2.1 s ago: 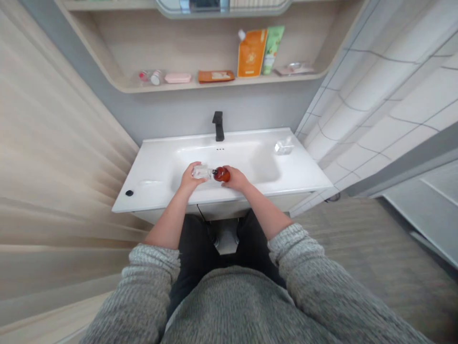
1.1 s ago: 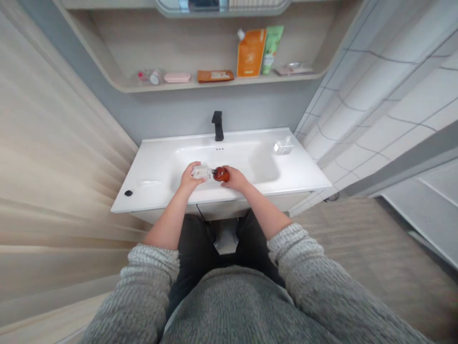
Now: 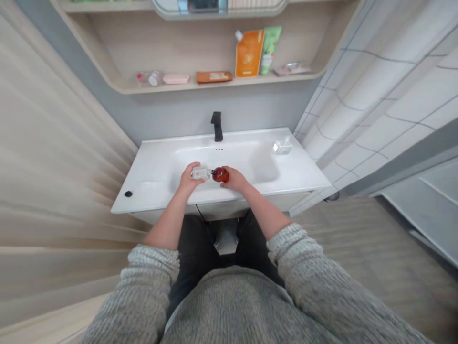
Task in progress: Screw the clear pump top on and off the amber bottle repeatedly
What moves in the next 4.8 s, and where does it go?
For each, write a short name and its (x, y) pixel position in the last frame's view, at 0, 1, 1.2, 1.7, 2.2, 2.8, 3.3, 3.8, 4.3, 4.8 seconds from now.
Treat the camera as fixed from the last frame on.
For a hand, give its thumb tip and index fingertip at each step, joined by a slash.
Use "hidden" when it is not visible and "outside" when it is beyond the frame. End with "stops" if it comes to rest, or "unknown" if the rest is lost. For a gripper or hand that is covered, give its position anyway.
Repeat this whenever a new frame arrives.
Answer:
clear plastic bottle: (200, 173) (200, 173) (201, 173) (201, 172) (200, 171) (201, 169) (202, 167) (202, 165) stops
left hand: (207, 180)/(200, 165) (207, 180)/(200, 165) (207, 180)/(200, 165) (207, 178)/(200, 163) (207, 178)/(201, 161) (208, 176)/(202, 159) (208, 173)/(203, 157) (209, 173)/(204, 156) (209, 172)/(205, 155) (210, 170)/(206, 153)

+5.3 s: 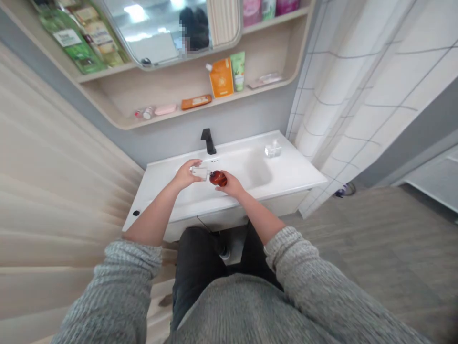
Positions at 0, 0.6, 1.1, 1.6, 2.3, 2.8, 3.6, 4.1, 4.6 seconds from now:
clear plastic bottle: (200, 172) (201, 170) (204, 166) (205, 165) (206, 165) (208, 164) (213, 163) stops
left hand: (205, 179)/(202, 163) (205, 177)/(203, 160) (206, 175)/(207, 157) (206, 175)/(209, 157) (206, 174)/(212, 157) (207, 173)/(216, 159) (208, 170)/(221, 159) stops

